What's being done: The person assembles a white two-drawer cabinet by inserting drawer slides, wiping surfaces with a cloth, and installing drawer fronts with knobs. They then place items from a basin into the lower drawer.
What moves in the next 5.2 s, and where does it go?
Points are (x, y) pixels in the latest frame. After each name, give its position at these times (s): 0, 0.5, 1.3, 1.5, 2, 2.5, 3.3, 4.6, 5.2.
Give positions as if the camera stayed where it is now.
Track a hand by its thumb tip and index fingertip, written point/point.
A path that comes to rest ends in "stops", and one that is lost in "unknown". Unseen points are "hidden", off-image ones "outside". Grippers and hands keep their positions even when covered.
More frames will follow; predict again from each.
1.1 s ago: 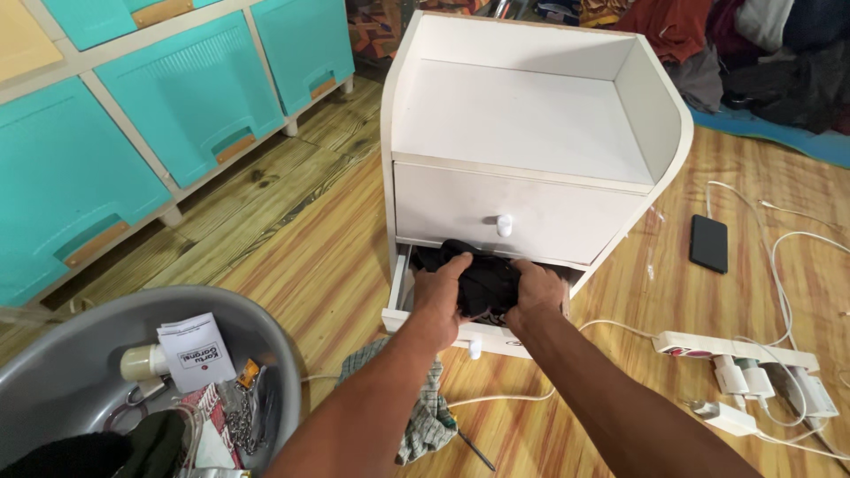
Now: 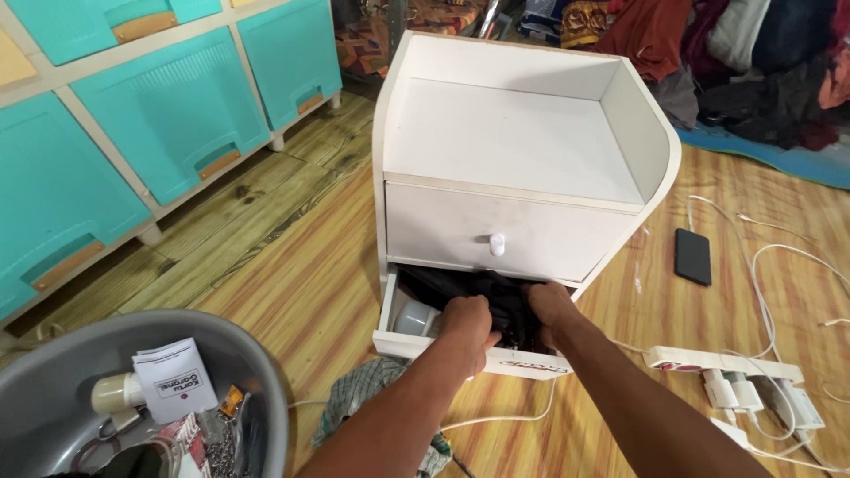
black fabric bag with white lettering: (498, 303) (493, 302) (471, 304) (470, 303) (484, 302) (494, 301) (493, 307) (472, 297) (510, 293)
large black smartphone: hidden hidden hidden hidden hidden hidden (425, 332) (384, 466) (384, 466)
left hand: (486, 298)/(488, 308) (490, 281)/(495, 297) (424, 317)/(423, 311) (424, 316)/(420, 300) (423, 307)/(418, 281) (418, 303)/(413, 289) (382, 280)/(382, 301) (449, 324)/(436, 324) (419, 286)/(419, 298)
right hand: (520, 290)/(511, 292) (493, 313)/(500, 317) (480, 313)/(484, 309) (456, 311)/(467, 305) (442, 320)/(455, 311) (449, 310)/(447, 299) (432, 338)/(430, 330) (471, 318)/(474, 307) (430, 296)/(442, 304)

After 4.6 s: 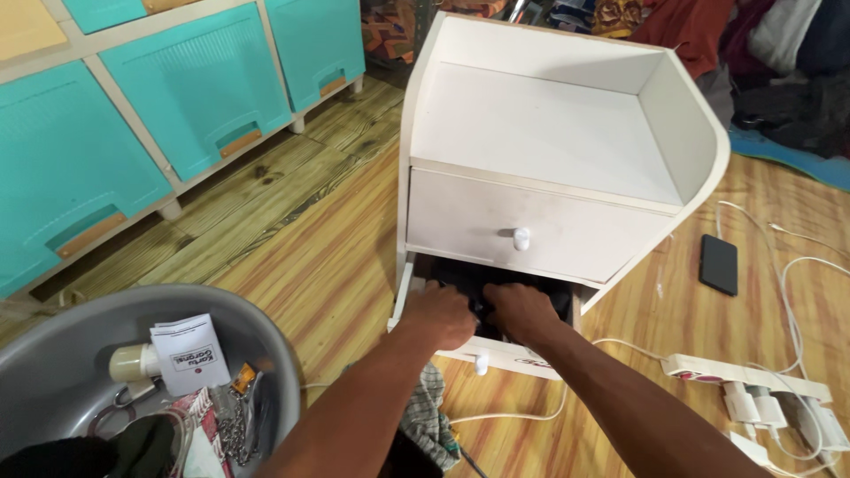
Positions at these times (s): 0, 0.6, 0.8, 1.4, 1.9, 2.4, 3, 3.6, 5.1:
black fabric bag with white lettering: (491, 292) (522, 293) stops
white warranty booklet: (190, 353) (190, 353) (190, 353) (190, 353) (189, 360) (179, 345) (181, 355) (326, 277) hidden
cream and white light bulb: (134, 362) (134, 362) (134, 362) (134, 362) (134, 362) (144, 366) (160, 363) (297, 296) (471, 306)
left hand: (472, 318)/(457, 318) (445, 278)/(444, 290) (369, 280)/(369, 288) (153, 409)/(152, 414) (149, 452)/(140, 442) (93, 394)/(84, 370) (146, 378)/(113, 367) (293, 312)/(277, 290) (485, 316)/(469, 293)
right hand: (493, 314)/(496, 303) (455, 289)/(466, 298) (382, 302)/(396, 306) (174, 397)/(192, 382) (176, 376)/(202, 364) (168, 363)/(182, 348) (158, 369)/(163, 359) (316, 292)/(320, 287) (503, 329)/(509, 337)

